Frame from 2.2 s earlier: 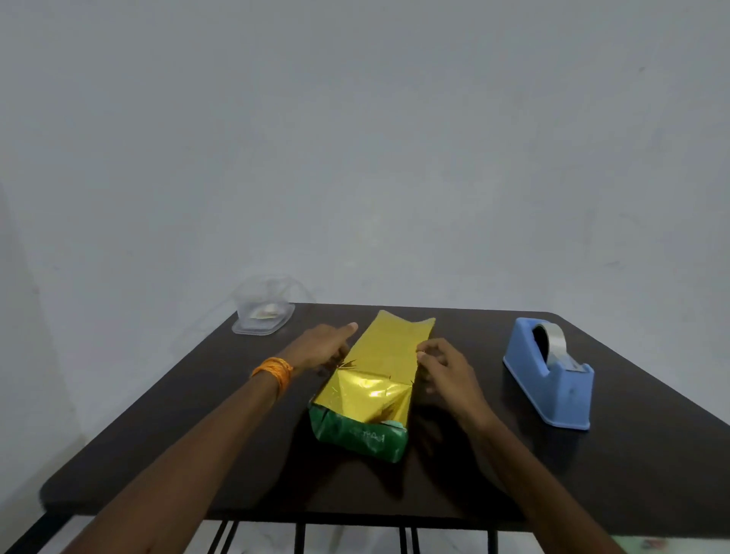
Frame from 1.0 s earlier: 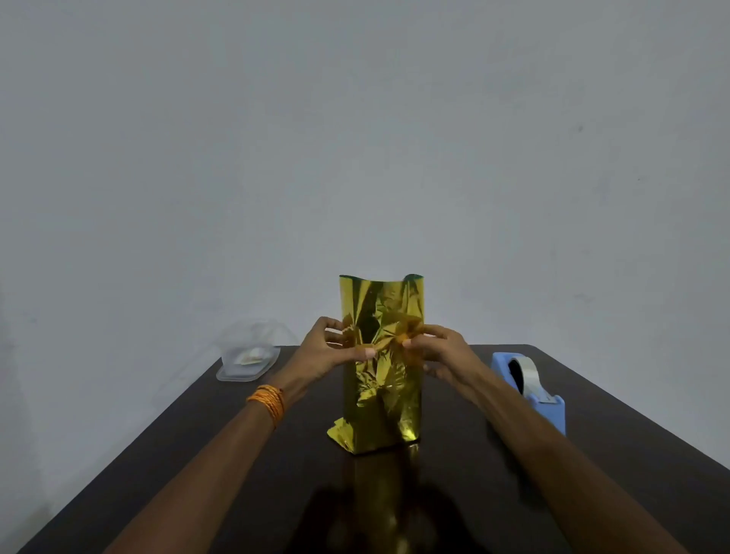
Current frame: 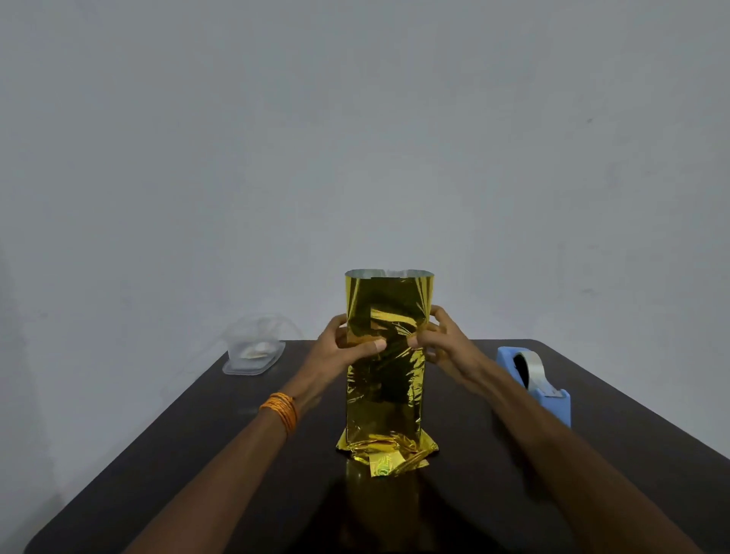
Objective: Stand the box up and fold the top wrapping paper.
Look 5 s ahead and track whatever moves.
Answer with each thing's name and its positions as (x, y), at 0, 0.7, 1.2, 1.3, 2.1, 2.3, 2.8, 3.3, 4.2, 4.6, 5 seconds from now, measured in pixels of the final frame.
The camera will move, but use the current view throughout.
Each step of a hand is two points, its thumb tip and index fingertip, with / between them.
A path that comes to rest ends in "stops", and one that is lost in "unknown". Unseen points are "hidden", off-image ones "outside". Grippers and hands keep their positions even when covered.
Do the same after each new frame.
left hand: (383, 344)/(362, 320) (425, 342)/(417, 349) (542, 410)/(523, 390) (556, 420)/(534, 401) (559, 419)/(535, 406) (561, 421)/(535, 407) (520, 419)/(520, 391) (400, 253)/(397, 249) (386, 278)/(382, 284) (373, 314)/(391, 305) (383, 318)/(395, 312)
right hand: (412, 347)/(411, 313) (462, 335)/(462, 325) (558, 380)/(585, 398) (547, 382)/(565, 403) (549, 393)/(558, 409) (560, 411)/(567, 427) (564, 401)/(582, 426) (444, 298)/(448, 274) (392, 288)/(395, 264) (403, 287)/(400, 267) (409, 312)/(413, 273)

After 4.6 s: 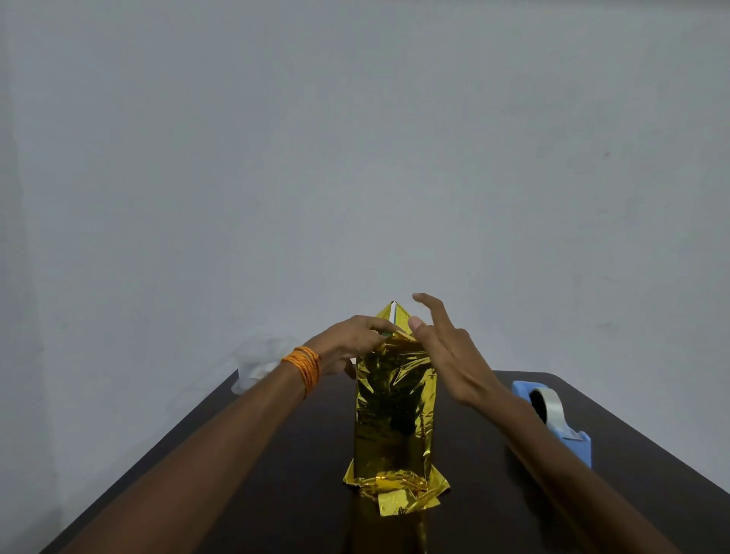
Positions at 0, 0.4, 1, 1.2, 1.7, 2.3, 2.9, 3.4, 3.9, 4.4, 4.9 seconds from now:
left hand: (383, 340)/(402, 332) (393, 344)/(405, 339) (403, 346)/(404, 334) (401, 348)/(403, 334) (402, 346)/(400, 332) (404, 346)/(399, 330) (404, 346)/(397, 331) (404, 346)/(392, 329) (402, 343)/(398, 331) (405, 345)/(401, 329) (379, 342)/(376, 298)
right hand: (415, 315)/(412, 294) (420, 340)/(425, 300) (405, 348)/(419, 299) (406, 350)/(416, 301) (408, 349)/(415, 299) (406, 321)/(399, 305) (391, 331)/(390, 294) (392, 340)/(387, 295) (410, 328)/(423, 305) (400, 337)/(414, 321) (400, 339)/(416, 328)

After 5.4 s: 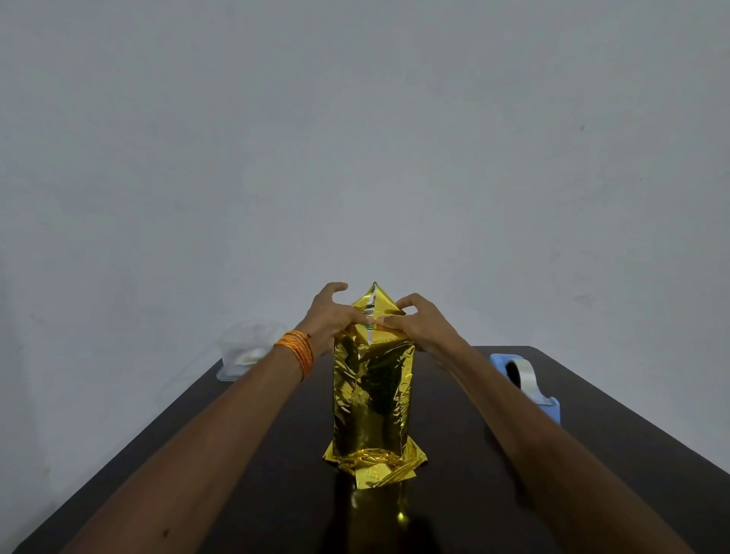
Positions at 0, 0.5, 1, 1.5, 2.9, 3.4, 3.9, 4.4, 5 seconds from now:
left hand: (368, 326)/(350, 288) (367, 282)/(346, 277) (433, 278)/(428, 270) (494, 389)/(489, 388) (547, 422)/(526, 412) (498, 406)/(509, 386) (382, 266)/(407, 272) (342, 284)/(351, 292) (342, 312)/(350, 313)
right hand: (379, 316)/(395, 304) (375, 315)/(395, 304) (433, 286)/(434, 293) (530, 367)/(533, 376) (545, 410)/(552, 427) (560, 386)/(558, 397) (417, 302)/(412, 279) (404, 299)/(393, 283) (404, 302)/(395, 284)

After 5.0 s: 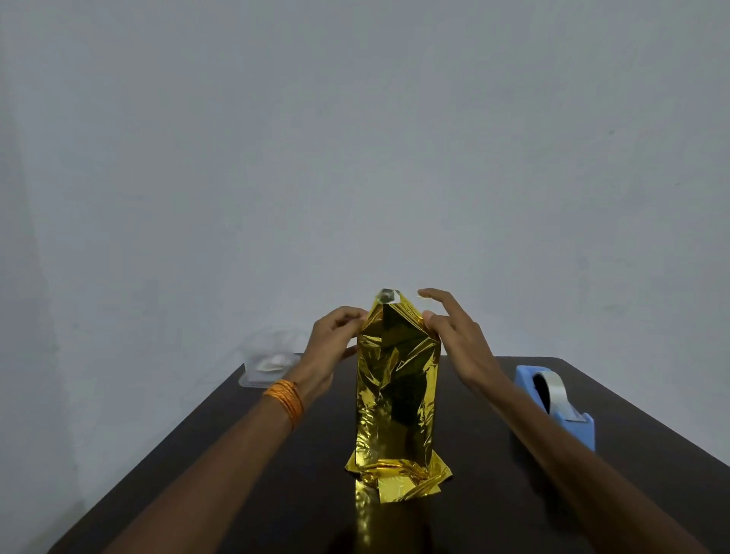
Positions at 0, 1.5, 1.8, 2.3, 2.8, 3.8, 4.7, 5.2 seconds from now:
left hand: (364, 319)/(372, 320) (390, 330)/(403, 323) (394, 330)/(403, 325) (399, 326)/(406, 321) (401, 327)/(405, 322) (400, 328)/(404, 325) (401, 331)/(386, 299) (400, 331)/(392, 299)
right hand: (427, 310)/(418, 292) (399, 316)/(412, 276) (399, 298)/(410, 274) (433, 290)/(432, 292) (409, 312)/(406, 271) (403, 327)/(401, 284) (408, 320)/(417, 312) (407, 320)/(419, 314)

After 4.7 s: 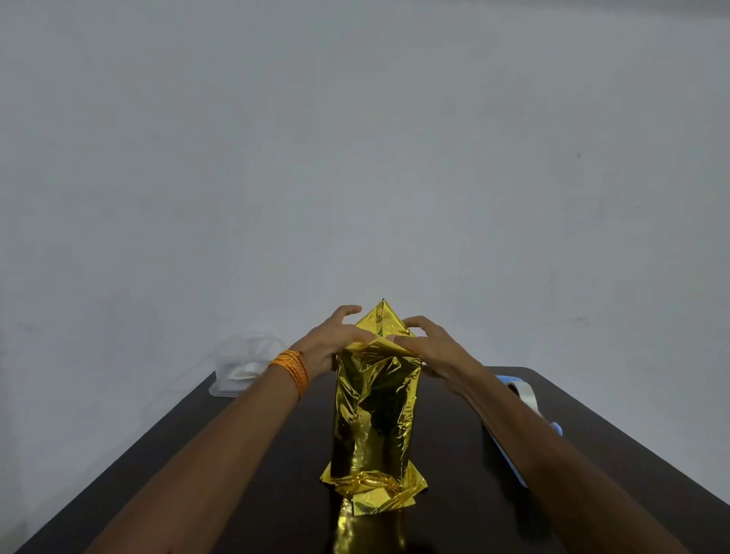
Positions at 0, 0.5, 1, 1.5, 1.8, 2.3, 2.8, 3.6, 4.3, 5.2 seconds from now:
left hand: (381, 342)/(366, 309) (380, 342)/(372, 309) (374, 274)/(375, 265) (504, 376)/(502, 374) (548, 454)/(525, 444) (550, 456)/(522, 436) (547, 451)/(523, 435) (469, 323)/(487, 316) (346, 344)/(356, 329) (371, 307)/(359, 289)
right hand: (389, 332)/(397, 324) (388, 332)/(399, 325) (423, 302)/(424, 316) (547, 384)/(556, 400) (544, 414)/(549, 430) (531, 400)/(538, 407) (548, 437)/(556, 449) (511, 345)/(511, 328) (368, 327)/(389, 281) (382, 318)/(402, 289)

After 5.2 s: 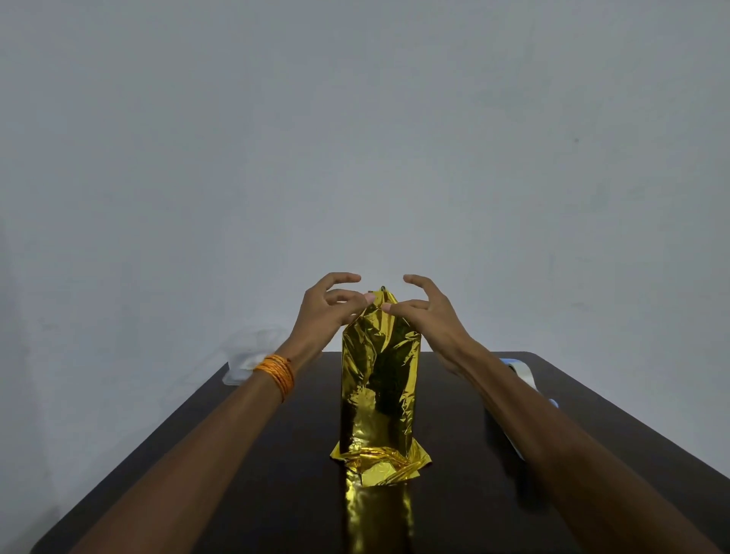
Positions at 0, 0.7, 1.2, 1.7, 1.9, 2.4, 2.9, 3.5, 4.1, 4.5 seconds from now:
left hand: (372, 295)/(360, 279) (368, 304)/(355, 296) (366, 299)/(365, 294) (368, 300)/(370, 301) (366, 311)/(368, 311) (367, 324)/(364, 318) (364, 312)/(369, 314) (355, 320)/(366, 321) (381, 318)/(385, 320) (381, 319)/(380, 322)
right hand: (383, 305)/(402, 277) (365, 294)/(382, 266) (373, 282)/(390, 259) (394, 304)/(410, 279) (392, 312)/(407, 289) (394, 323)/(416, 287) (396, 327)/(412, 297) stops

